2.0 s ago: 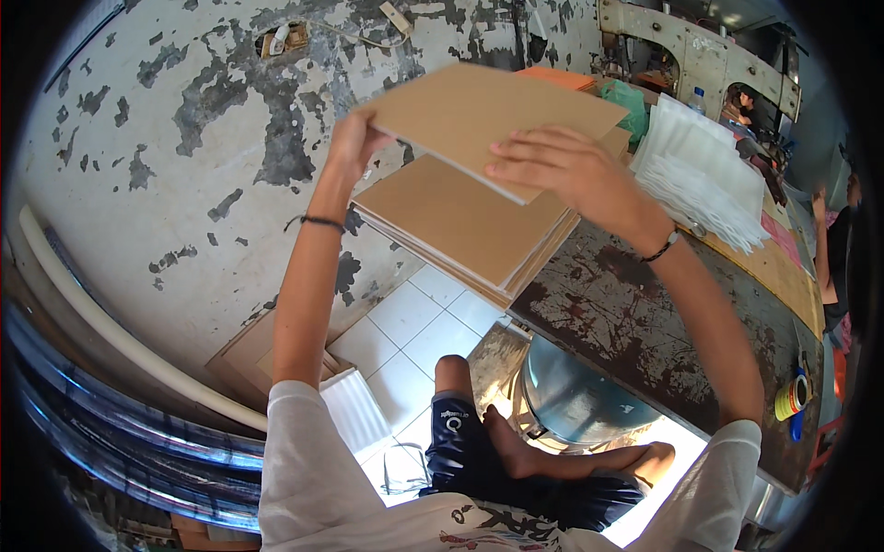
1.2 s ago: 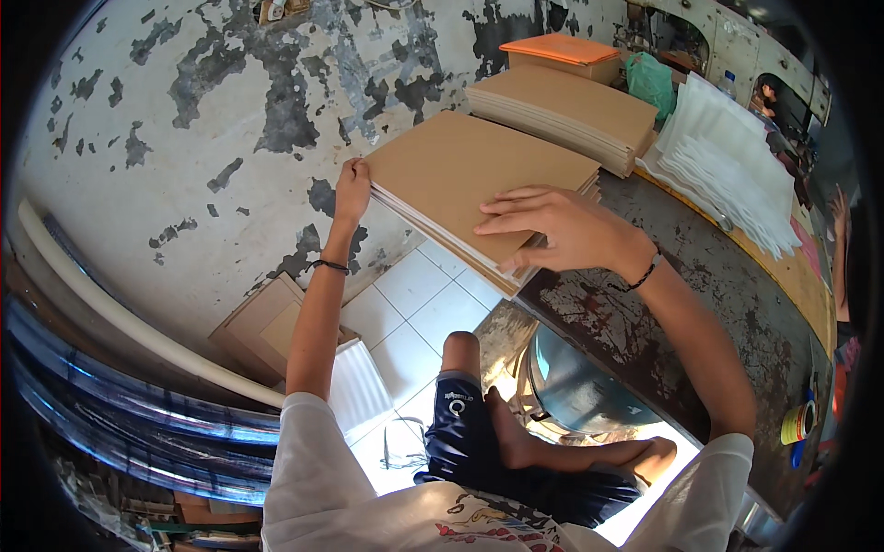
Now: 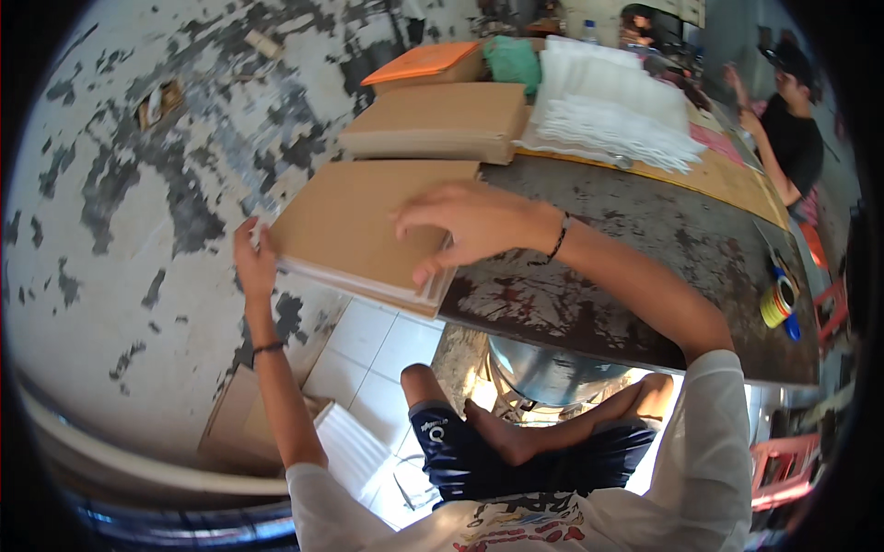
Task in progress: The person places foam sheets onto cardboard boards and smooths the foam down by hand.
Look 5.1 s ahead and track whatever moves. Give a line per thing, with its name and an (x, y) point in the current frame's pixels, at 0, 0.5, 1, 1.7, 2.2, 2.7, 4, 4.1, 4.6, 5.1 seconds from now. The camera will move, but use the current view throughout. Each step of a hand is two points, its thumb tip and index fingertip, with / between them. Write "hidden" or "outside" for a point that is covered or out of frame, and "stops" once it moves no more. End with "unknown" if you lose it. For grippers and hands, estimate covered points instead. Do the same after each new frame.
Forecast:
brown cardboard board with foam backing: (370, 221) (436, 204) stops
brown cardboard board: (439, 108) (439, 108) (439, 108) (489, 108) (431, 29) (634, 303) (664, 290) (668, 290) (664, 297) (652, 286)
white foam sheet: (608, 91) (608, 91) (617, 87) (623, 87) (628, 95) stops
left hand: (268, 225)/(261, 216) (382, 115)/(389, 84) (570, 61)/(554, 46) (503, 82)/(490, 77) (269, 56)/(290, 38) (498, 327)/(500, 296) (587, 325)/(589, 274) (586, 313)/(588, 263) (579, 301)/(575, 256) (578, 286)/(571, 259)
right hand: (430, 272)/(415, 227) (652, 126)/(650, 110) (673, 98)/(658, 73) (668, 93)/(664, 75) (738, 43)/(730, 36) unknown

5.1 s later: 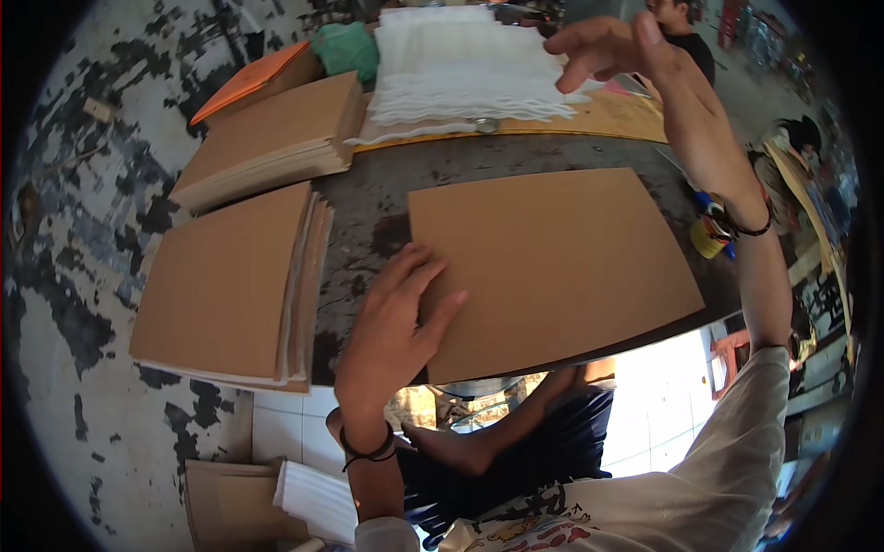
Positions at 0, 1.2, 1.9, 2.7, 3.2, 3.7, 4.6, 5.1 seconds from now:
brown cardboard board: (550, 269) (528, 282) (562, 275) (595, 261) (556, 239) (547, 243) (531, 241) (519, 244)
left hand: (455, 297)/(437, 266) (450, 307)/(437, 282) (456, 337)/(443, 276) (467, 369)/(474, 308) (452, 340)/(452, 286) (456, 355)/(459, 310) (457, 367)/(458, 320) (468, 363)/(469, 322)
right hand: (651, 14)/(582, 79) (594, 221)/(581, 231) (751, 167)/(730, 176) (810, 143)/(774, 126) unknown

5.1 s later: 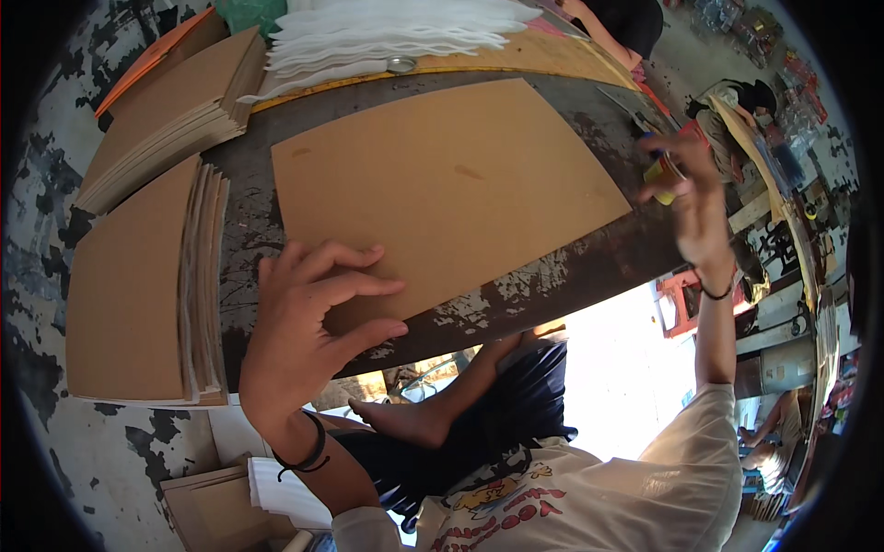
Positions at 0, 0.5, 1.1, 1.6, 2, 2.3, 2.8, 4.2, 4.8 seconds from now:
brown cardboard board: (442, 190) (427, 210) (406, 222) (409, 209) (432, 199) (456, 241) (477, 272) (477, 272) hidden
white foam sheet: outside outside outside outside outside outside outside (444, 245) (445, 243)
left hand: (399, 340)/(393, 290) (401, 344)/(393, 307) (417, 336)/(400, 307) (413, 337)/(399, 301) (408, 325)/(385, 251) (411, 390)/(397, 320) (246, 183)/(196, 105) (276, 215)/(262, 195) (270, 215)/(266, 198)
right hand: (679, 176)/(651, 182) (491, 149)/(489, 150) (299, 139)/(339, 138) (329, 116)/(353, 130) outside outside unknown

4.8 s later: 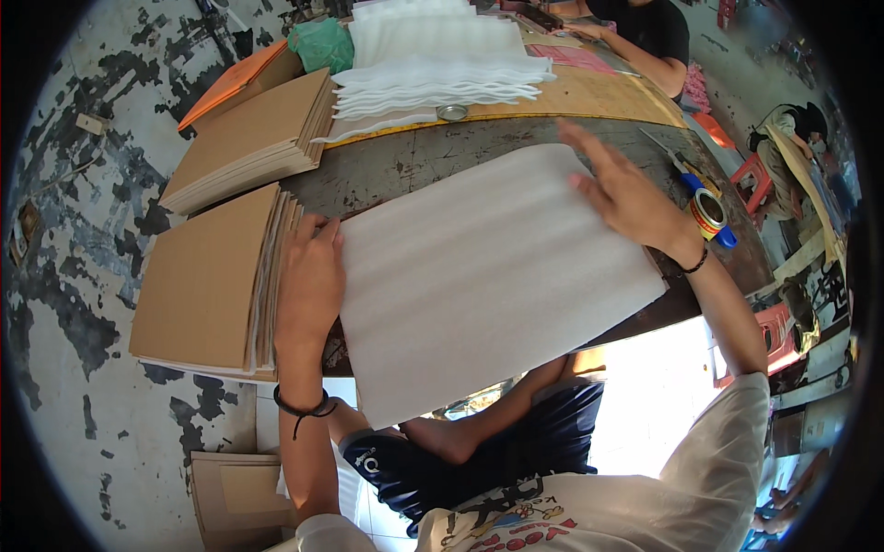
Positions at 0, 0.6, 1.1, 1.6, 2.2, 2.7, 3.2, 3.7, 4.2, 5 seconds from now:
white foam sheet: (490, 276) (464, 284) (465, 276) (469, 291) (473, 280) (488, 284) (495, 273) (506, 260) (384, 300) hidden
left hand: (337, 237)/(336, 222) (340, 229)/(341, 217) (344, 219)/(345, 205) (397, 251)/(358, 207) (408, 272)/(360, 214) unknown
right hand: (574, 183)/(566, 124) (553, 195)/(545, 140) (549, 191)/(541, 140) (532, 229)/(514, 162) (566, 305)/(564, 222) (539, 209)/(534, 148) (536, 183)/(556, 129) (559, 111)/(575, 76) outside (248, 352)/(213, 399)

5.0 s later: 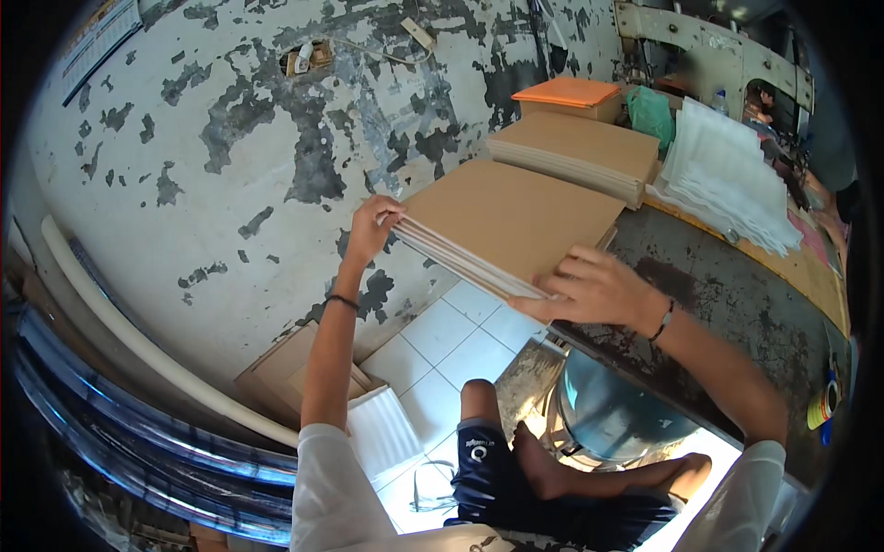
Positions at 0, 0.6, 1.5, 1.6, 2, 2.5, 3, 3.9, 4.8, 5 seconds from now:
left hand: (398, 213)/(401, 205) (391, 219)/(395, 209) (494, 230)/(511, 217) (591, 285)/(605, 274) (691, 399)/(701, 364) (689, 381)/(700, 335) (689, 388)/(701, 349) (692, 387)/(701, 346) (690, 390)/(699, 356) (693, 388)/(701, 356)
right hand: (557, 288)/(514, 294) (557, 292)/(527, 272) (599, 330)/(586, 274) (655, 356)/(653, 296) (732, 323)/(731, 285) (722, 329)/(728, 286) (723, 342)/(725, 300) (705, 360)/(720, 303) (711, 355)/(716, 319) (717, 346)/(719, 316)

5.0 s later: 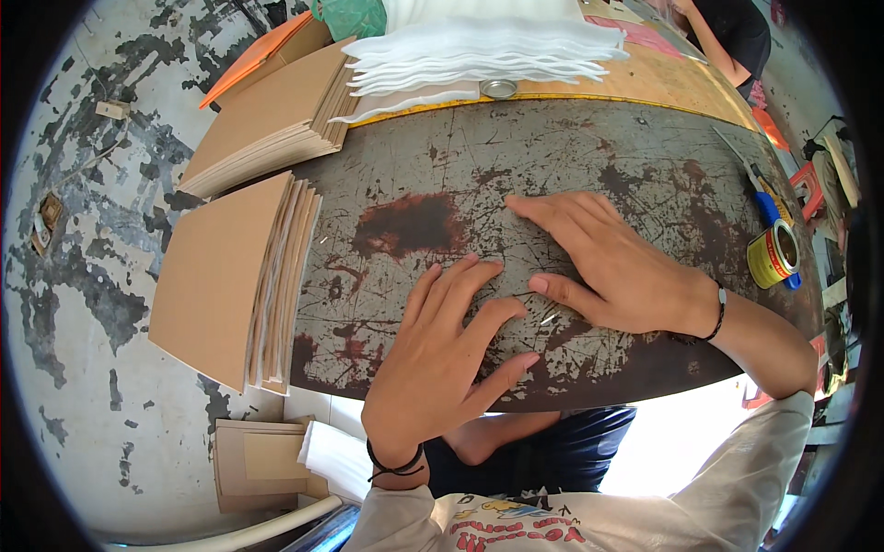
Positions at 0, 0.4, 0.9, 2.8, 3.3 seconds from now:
left hand: (529, 359)/(517, 310) (530, 358)/(514, 297) (520, 372)/(518, 297) (462, 312)/(456, 296) (454, 291)/(453, 314)
right hand: (537, 283)/(522, 229) (566, 234)/(534, 208) (583, 257)/(556, 259) (547, 254)/(533, 227) (548, 230)/(566, 218)

